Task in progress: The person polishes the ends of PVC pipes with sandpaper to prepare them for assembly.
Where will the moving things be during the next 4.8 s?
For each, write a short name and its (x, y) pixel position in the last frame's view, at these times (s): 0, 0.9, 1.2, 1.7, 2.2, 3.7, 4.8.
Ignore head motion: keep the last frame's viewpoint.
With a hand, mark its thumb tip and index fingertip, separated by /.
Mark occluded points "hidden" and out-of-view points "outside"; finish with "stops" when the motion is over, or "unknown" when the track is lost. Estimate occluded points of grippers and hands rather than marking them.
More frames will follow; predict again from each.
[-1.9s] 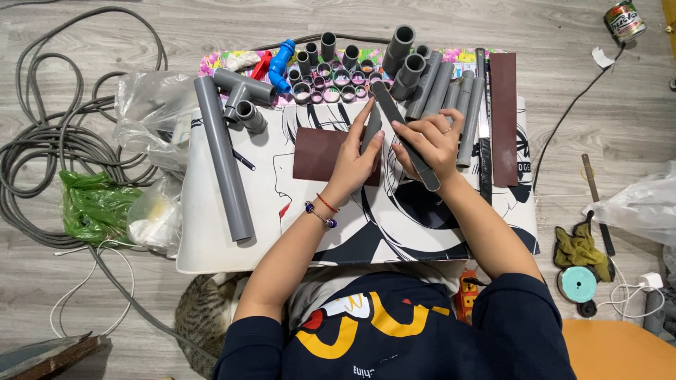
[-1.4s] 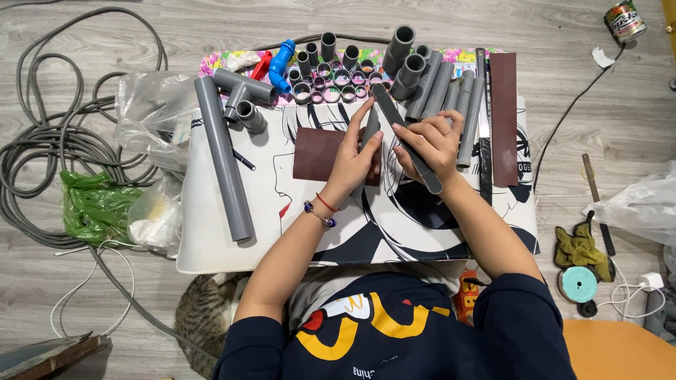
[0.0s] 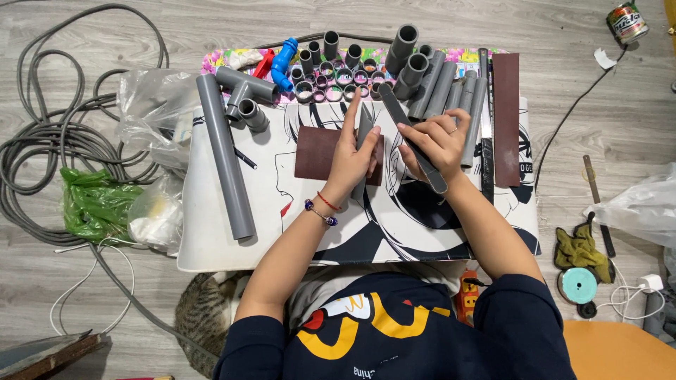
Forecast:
short gray PVC pipe with angled tip: (362, 151) (361, 151) (361, 151) (361, 148) (368, 142) (378, 155) (365, 153)
long dark sanding file: (412, 138) (408, 139) (408, 139) (408, 137) (400, 135) (391, 149) (393, 140)
left hand: (373, 126)/(358, 84) (372, 123)/(358, 88) (371, 126)/(360, 94) (370, 124)/(359, 93) (381, 135)/(375, 112) (392, 148)/(394, 125) (349, 109)/(394, 119)
right hand: (397, 146)/(396, 126) (394, 146)/(392, 128) (394, 147)/(393, 129) (395, 144)/(393, 126) (387, 147)/(385, 127) (385, 157)/(383, 144) (387, 148)/(381, 116)

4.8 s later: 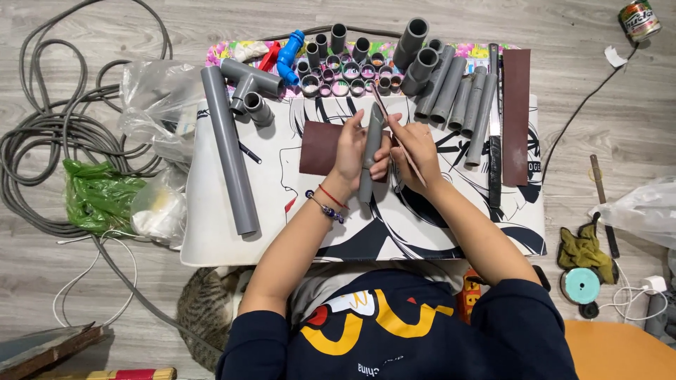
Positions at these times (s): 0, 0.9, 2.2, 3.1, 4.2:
short gray PVC pipe with angled tip: (371, 152) (339, 145) (369, 161) (355, 158) (351, 147)
long dark sanding file: (399, 139) (456, 125) (394, 136) (394, 130) (401, 125)
left hand: (356, 107)/(401, 118) (346, 119)/(351, 108) (372, 131)/(381, 134) (358, 124)/(371, 123) (368, 127)/(371, 119)
right hand: (393, 148)/(388, 115) (461, 123)/(464, 101) (396, 156)/(390, 141) (396, 149)/(392, 139) (397, 144)/(395, 125)

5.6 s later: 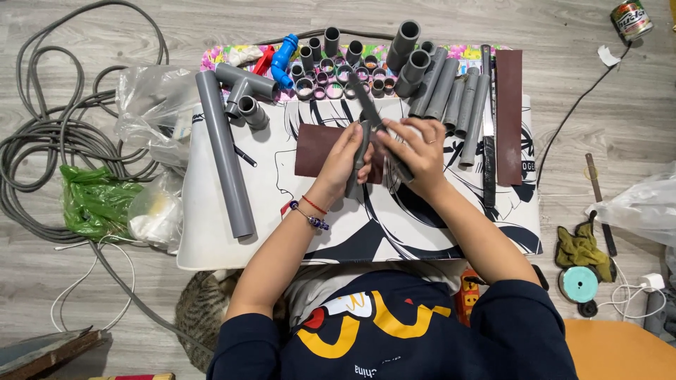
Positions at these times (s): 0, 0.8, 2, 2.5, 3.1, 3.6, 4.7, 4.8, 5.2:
short gray PVC pipe with angled tip: (359, 157) (360, 154) (362, 155) (361, 150) (373, 157) (371, 151) (365, 155) (365, 153) (370, 150)
long dark sanding file: (380, 129) (373, 136) (378, 132) (394, 125) (404, 132) (429, 144) (408, 151) (406, 145) (414, 137)
left hand: (357, 126)/(370, 121) (354, 125)/(374, 119) (353, 127)/(373, 136) (353, 123)/(371, 121) (370, 136)/(387, 132) (367, 131)/(383, 126) (377, 138)/(384, 136) stops
right hand: (378, 148)/(375, 134) (371, 156)/(368, 144) (374, 154)/(373, 139) (390, 146)/(389, 127) (390, 150)/(393, 133) (413, 160)/(406, 141) (391, 161)/(386, 145) (390, 154)/(386, 136) (400, 140)/(395, 126)

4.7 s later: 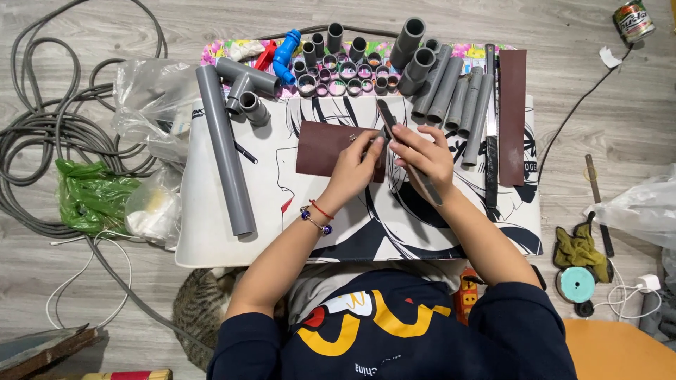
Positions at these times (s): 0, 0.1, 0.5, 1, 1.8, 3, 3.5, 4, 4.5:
short gray PVC pipe with angled tip: (365, 155) (366, 153) (371, 151) (373, 152) (375, 153) (366, 147) (360, 142) (371, 146) (371, 146)
long dark sanding file: (409, 152) (408, 146) (416, 138) (406, 145) (416, 140) (404, 146) (406, 140) (399, 142) (413, 132)
left hand: (378, 139)/(385, 137) (377, 139)/(383, 136) (379, 140)/(385, 137) (385, 147)/(380, 141) (393, 150)/(381, 140) (381, 140)/(373, 135) (375, 134)/(368, 130) (376, 143)/(379, 139) (379, 143)/(380, 138)
right hand: (392, 162)/(387, 146) (391, 154)/(387, 137) (401, 141)/(396, 126) (390, 154)/(385, 143) (405, 139)/(406, 116) (389, 151)/(396, 135) (408, 134)/(417, 121) (384, 152)/(387, 138) (403, 133)/(404, 118)

